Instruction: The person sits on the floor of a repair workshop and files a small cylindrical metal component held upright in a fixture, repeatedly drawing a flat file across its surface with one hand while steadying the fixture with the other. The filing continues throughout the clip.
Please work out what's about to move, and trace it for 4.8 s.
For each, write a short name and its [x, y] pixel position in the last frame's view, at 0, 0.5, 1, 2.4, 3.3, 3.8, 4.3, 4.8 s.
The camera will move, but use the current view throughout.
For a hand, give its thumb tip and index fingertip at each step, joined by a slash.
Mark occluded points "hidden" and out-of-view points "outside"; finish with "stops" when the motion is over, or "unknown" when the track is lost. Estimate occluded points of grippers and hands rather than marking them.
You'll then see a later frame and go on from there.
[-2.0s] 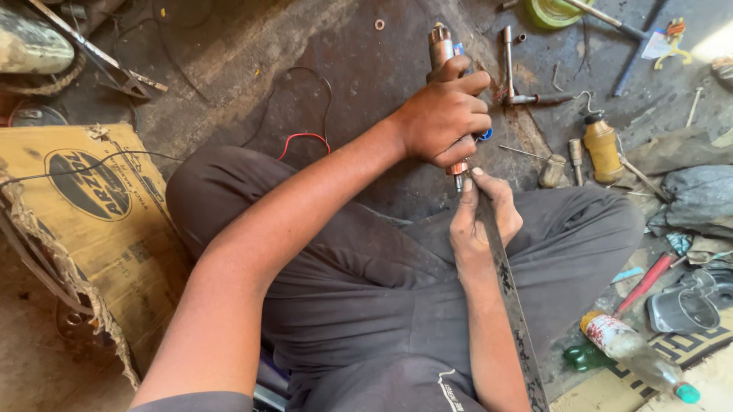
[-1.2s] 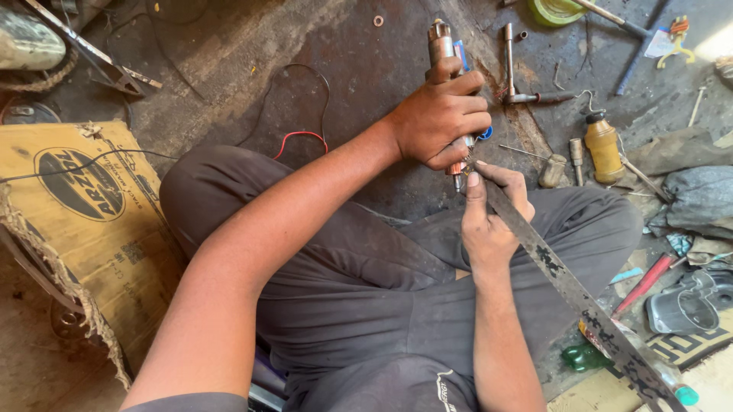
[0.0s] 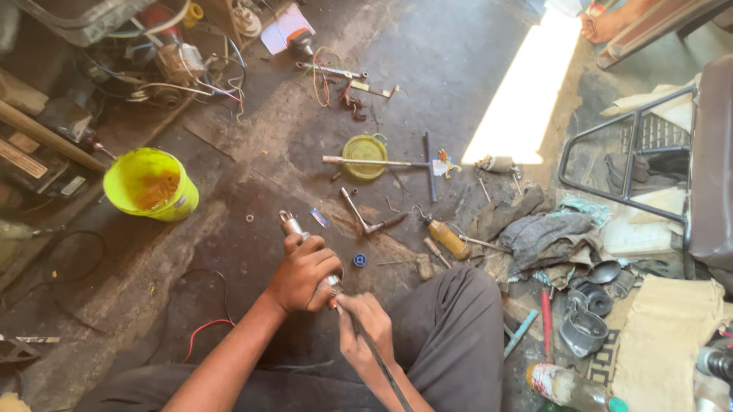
long flat metal file blade: [380, 364] [446, 363] [469, 357] [454, 372] [433, 390] [432, 392] [424, 394] [418, 390]
left hand: [333, 288]/[335, 270] [339, 284]/[340, 261] [342, 284]/[343, 261] [352, 271]/[337, 264] [353, 280]/[342, 266] stops
right hand: [343, 307]/[339, 297] [351, 309]/[349, 300] [360, 301]/[364, 292] [380, 292]/[386, 280] [354, 300]/[356, 291] stops

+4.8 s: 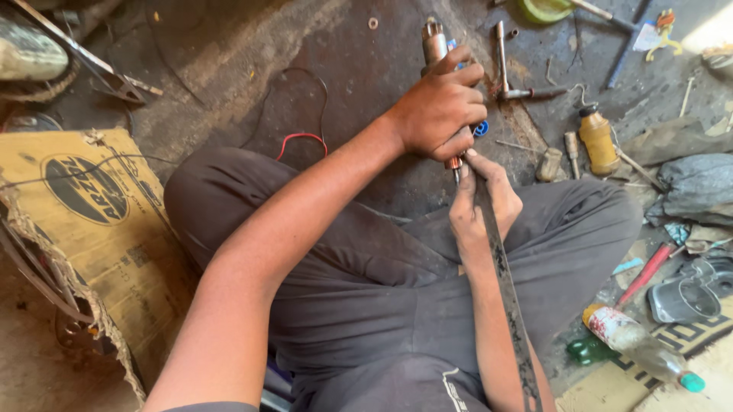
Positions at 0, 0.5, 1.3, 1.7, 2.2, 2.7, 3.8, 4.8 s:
long flat metal file blade: [506, 286] [555, 285] [514, 284] [520, 286] [519, 287] [512, 287] [578, 281] [572, 290]
right hand: [469, 167]/[474, 157] [472, 172]/[480, 162] [470, 171]/[477, 160] [470, 171]/[476, 160] [471, 171]/[475, 161] [469, 173]/[473, 162] [476, 173]/[482, 163] [476, 174]/[482, 170]

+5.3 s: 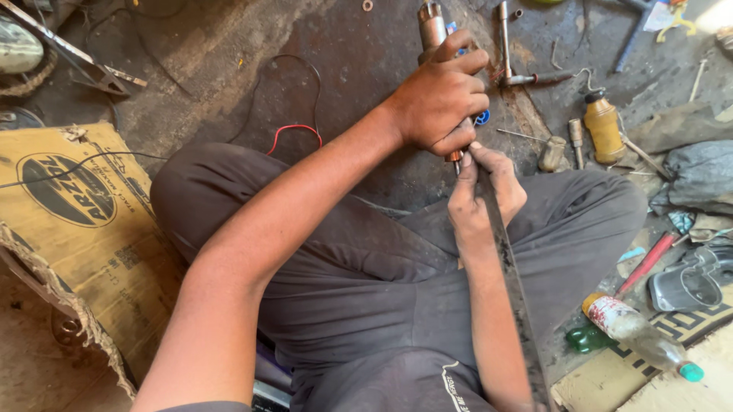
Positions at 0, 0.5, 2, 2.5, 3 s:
long flat metal file blade: [512, 282] [525, 283] [499, 284] [499, 281] [587, 286]
right hand: [468, 156]/[477, 151] [471, 158]/[479, 152] [468, 161]/[475, 157] [467, 163]/[472, 156] [479, 172]/[489, 164]

